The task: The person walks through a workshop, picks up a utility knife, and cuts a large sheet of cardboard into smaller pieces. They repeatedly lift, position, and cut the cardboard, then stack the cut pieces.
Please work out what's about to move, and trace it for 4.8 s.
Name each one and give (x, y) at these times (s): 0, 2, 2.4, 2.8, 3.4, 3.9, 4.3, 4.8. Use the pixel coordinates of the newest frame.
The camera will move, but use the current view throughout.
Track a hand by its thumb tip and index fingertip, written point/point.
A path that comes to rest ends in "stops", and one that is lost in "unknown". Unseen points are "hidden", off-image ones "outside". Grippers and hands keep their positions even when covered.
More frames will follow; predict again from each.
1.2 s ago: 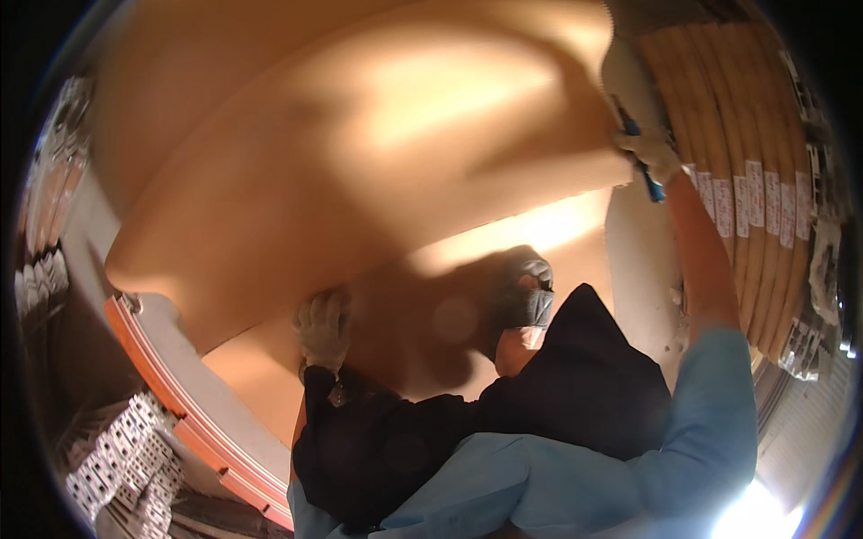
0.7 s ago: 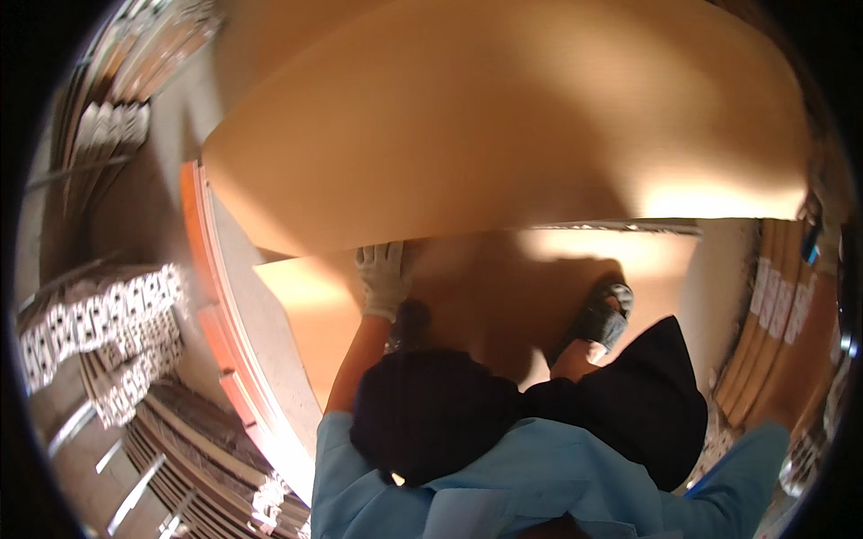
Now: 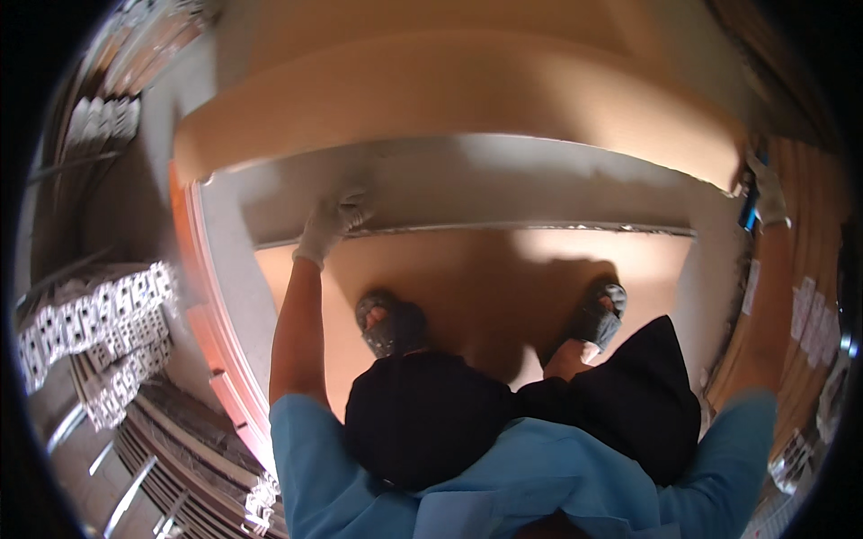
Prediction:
long brown cardboard sheet: (458, 88) hidden hidden hidden hidden hidden hidden outside
blue utility knife: (751, 202) outside hidden outside outside outside outside outside

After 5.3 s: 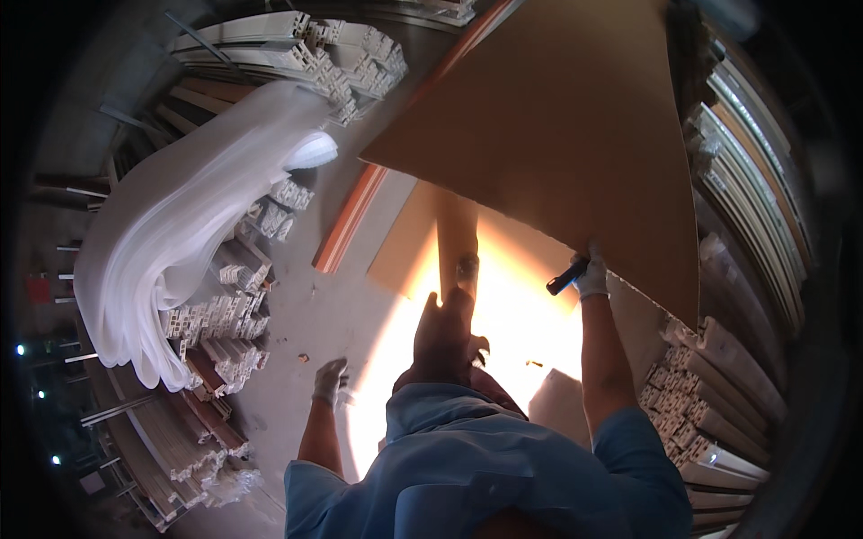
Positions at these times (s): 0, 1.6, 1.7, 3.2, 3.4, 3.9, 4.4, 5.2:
long brown cardboard sheet: (566, 135) (464, 260) (465, 259) (498, 253) (510, 252) (507, 248) (470, 262) (498, 233)
blue utility knife: (568, 275) (516, 364) (514, 366) (501, 367) (498, 363) (498, 365) (511, 375) (514, 335)
left hand: (346, 360)/(347, 359) (409, 280)/(410, 279) (409, 283)/(408, 281) (390, 279)/(391, 277) (391, 278)/(392, 278) (391, 280)/(391, 280) (396, 282)/(389, 283) (391, 284)/(384, 293)
right hand: (595, 236)/(591, 246) (535, 348)/(530, 351) (532, 352)/(527, 353) (520, 355)/(520, 354) (517, 353)/(519, 354) (519, 352)/(520, 353) (527, 356)/(525, 358) (499, 330)/(512, 315)

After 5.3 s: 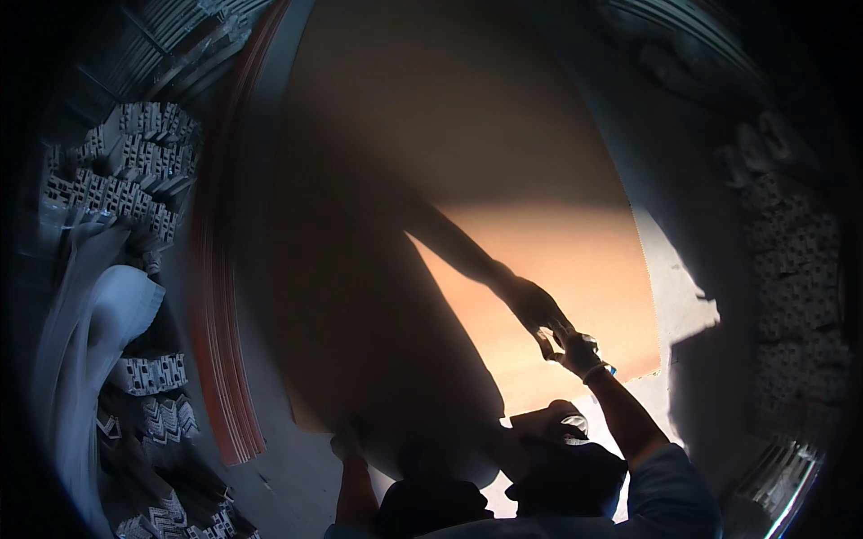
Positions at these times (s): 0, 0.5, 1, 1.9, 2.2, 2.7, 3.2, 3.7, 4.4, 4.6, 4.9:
blue utility knife: (591, 354) (600, 378) (740, 514) (789, 141) (678, 5) outside outside outside outside outside outside
left hand: (349, 415)/(352, 433) (339, 467)/(334, 486) outside (161, 65)/(163, 84) outside/(240, 7) outside outside outside outside outside outside
right hand: (546, 357)/(550, 319) (553, 374)/(558, 345) (732, 513)/(728, 516) (727, 76)/(729, 95) outside outside outside outside outside outside outside

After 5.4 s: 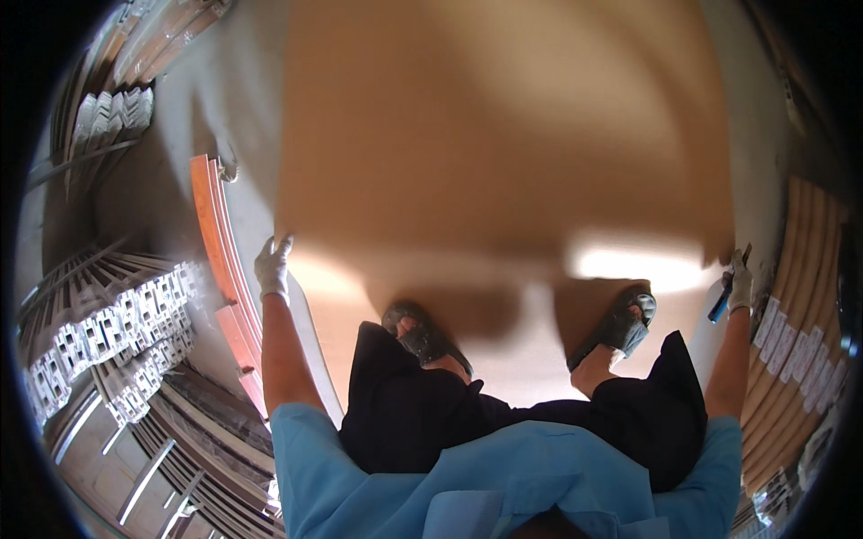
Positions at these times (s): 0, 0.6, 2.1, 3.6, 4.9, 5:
long brown cardboard sheet: (506, 168) (533, 143) (537, 71) (488, 158) (413, 150) (403, 150)
blue utility knife: (725, 292) (707, 309) hidden (713, 315) (338, 259) (334, 261)
left hand: (289, 236)/(274, 238) (299, 255)/(280, 251) (307, 252)/(283, 246) (318, 257)/(294, 246) (321, 260)/(304, 260) (320, 259)/(303, 257)
right hand: (738, 249)/(734, 260) (716, 260)/(718, 260) (696, 260)/(714, 270) (709, 264)/(726, 257) (340, 264)/(334, 248) (335, 266)/(331, 251)

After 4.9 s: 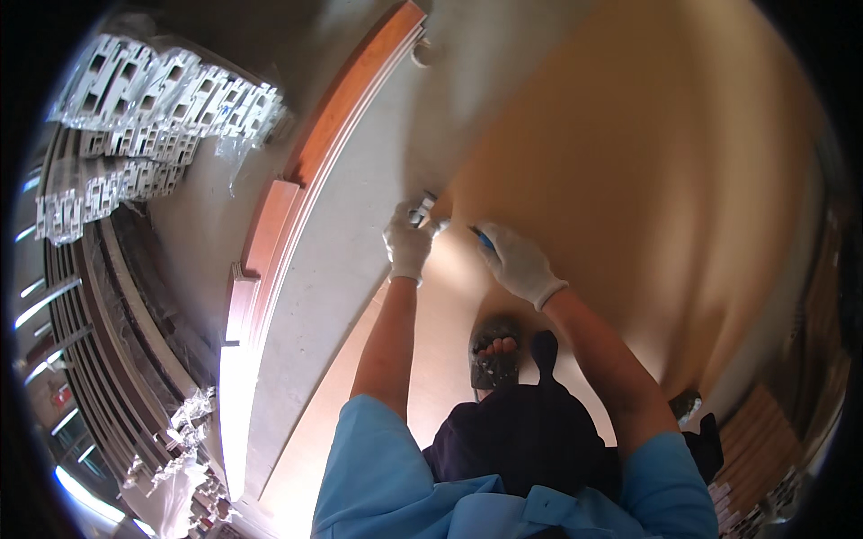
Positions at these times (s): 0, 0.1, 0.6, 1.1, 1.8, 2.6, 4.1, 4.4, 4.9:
long brown cardboard sheet: (620, 216) (619, 210) (623, 215) (614, 219) (593, 243) (635, 223) (666, 267) (685, 276) (709, 297)
blue utility knife: (484, 240) (477, 238) (464, 224) (460, 220) (601, 336) (646, 379) (747, 427) (761, 429) (738, 423)
left hand: (444, 221)/(420, 205) (446, 219)/(423, 202) (439, 212)/(426, 195) (436, 210)/(425, 197) (425, 203)/(412, 189) (584, 302)/(595, 283) (590, 323)/(612, 292) (588, 285)/(619, 274) (521, 251)/(503, 230)
right hand: (485, 247)/(483, 225) (478, 244)/(477, 226) (471, 228)/(476, 223) (477, 236)/(478, 228) (609, 350)/(609, 341) (624, 367)/(618, 352) (753, 409)/(750, 410) (776, 412)/(772, 403) (755, 401)/(750, 397)

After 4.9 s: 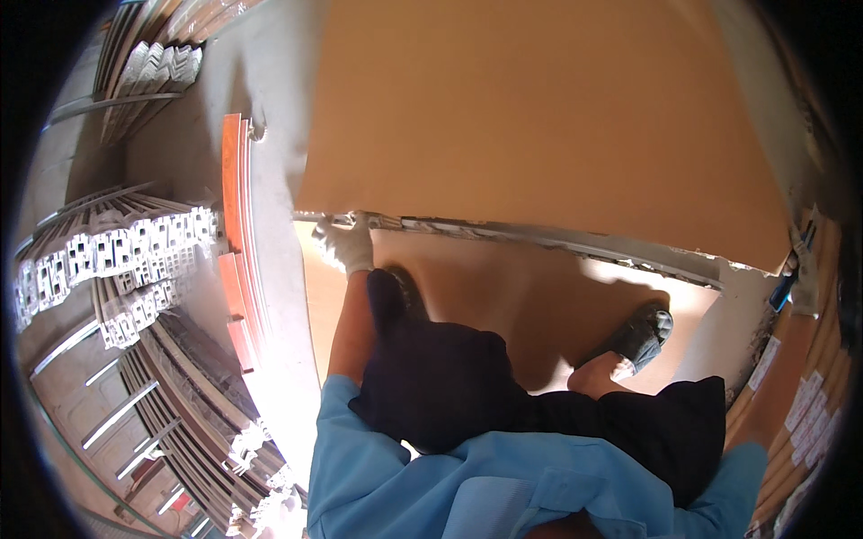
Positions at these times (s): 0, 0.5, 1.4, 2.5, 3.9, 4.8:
long brown cardboard sheet: (533, 121) (532, 124) (527, 109) (527, 109) (527, 109) (546, 35)
blue utility knife: (790, 276) (785, 281) (743, 273) (725, 308) (737, 212) (686, 371)
silver aluminium rail: (519, 234) (518, 237) (519, 238) (513, 256) (521, 257) (521, 257)
left hand: (365, 214)/(340, 209) (395, 212)/(387, 204) (400, 224)/(404, 216) (399, 231)/(402, 219) (300, 190)/(303, 189) (391, 88)/(403, 86)
right hand: (797, 232)/(790, 230) (789, 241)/(786, 248) (732, 244)/(735, 247) (717, 284)/(720, 289) (722, 207)/(734, 205) (676, 308)/(668, 282)

